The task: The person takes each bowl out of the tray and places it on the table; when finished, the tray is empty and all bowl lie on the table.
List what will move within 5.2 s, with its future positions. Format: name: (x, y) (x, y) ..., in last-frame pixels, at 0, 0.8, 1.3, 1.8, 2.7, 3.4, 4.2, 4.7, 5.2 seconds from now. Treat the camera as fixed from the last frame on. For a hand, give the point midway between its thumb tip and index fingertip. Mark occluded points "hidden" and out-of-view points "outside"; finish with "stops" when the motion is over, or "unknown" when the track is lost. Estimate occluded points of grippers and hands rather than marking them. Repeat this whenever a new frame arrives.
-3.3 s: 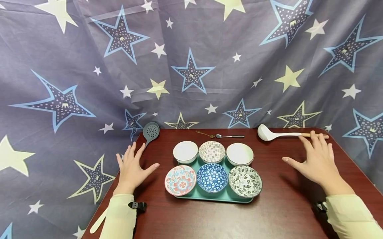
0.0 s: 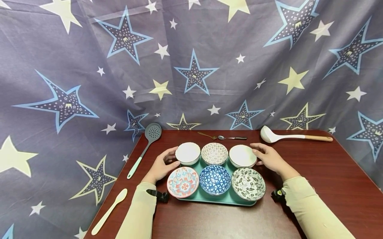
cream bowl with dark rim: (243, 157) (243, 157) (243, 156) (243, 153) (256, 151) (265, 155) (264, 157) (264, 157) (261, 159)
right hand: (247, 147) (246, 149) (246, 148) (248, 145) (260, 143) (268, 148) (267, 149) (267, 150) (271, 146)

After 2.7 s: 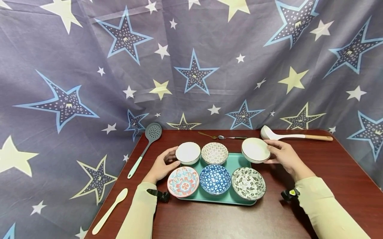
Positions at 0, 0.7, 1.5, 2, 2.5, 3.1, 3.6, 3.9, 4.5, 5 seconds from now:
cream bowl with dark rim: (256, 150) (264, 155) (264, 157) (264, 157) (261, 158) stops
right hand: (261, 143) (268, 148) (267, 149) (267, 149) (271, 146) (267, 137) (249, 132) (240, 132) (228, 134) (221, 139)

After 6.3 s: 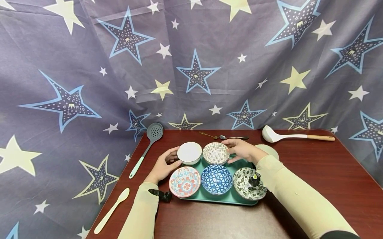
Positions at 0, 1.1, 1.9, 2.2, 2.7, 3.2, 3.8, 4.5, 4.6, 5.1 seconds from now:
brown lattice-patterned bowl: (216, 153) (219, 151) (230, 141) (238, 140) (253, 142) (265, 143) (282, 148) (295, 149) (296, 150) (300, 153)
right hand: (219, 147) (223, 144) (235, 136) (244, 135) (258, 137) (271, 140) (288, 147) (303, 149) (305, 150) (308, 153)

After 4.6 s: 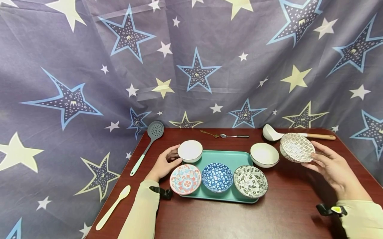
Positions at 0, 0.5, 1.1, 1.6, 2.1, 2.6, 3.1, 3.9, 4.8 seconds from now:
brown lattice-patterned bowl: (297, 148) (300, 151) (298, 155) (297, 156) (297, 157) stops
right hand: (305, 148) (308, 151) (307, 155) (306, 155) (305, 155) (305, 156) (304, 157) (312, 148) (282, 137)

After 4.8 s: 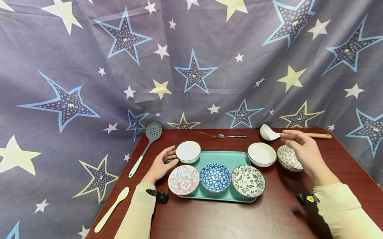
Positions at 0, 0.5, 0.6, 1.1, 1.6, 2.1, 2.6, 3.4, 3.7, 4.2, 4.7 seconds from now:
left hand: (173, 153) (170, 156) (169, 157) (168, 164) (170, 172) (171, 177) stops
right hand: (278, 136) (258, 132) (254, 131) (238, 131) (226, 131) (217, 132) (208, 135) (200, 137) (196, 140) (194, 144) (193, 146)

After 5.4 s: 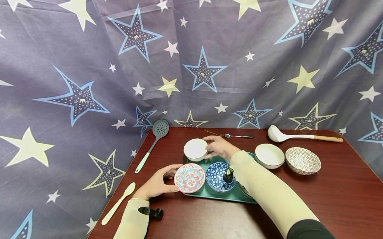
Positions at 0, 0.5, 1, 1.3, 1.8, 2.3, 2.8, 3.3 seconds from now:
white bowl with scalloped rim: (196, 149) (199, 145) (205, 141) (212, 140) (228, 141) (247, 141) (275, 142) (305, 144)
right hand: (200, 143) (204, 139) (210, 135) (218, 134) (236, 137) (253, 137) (281, 139) (313, 145)

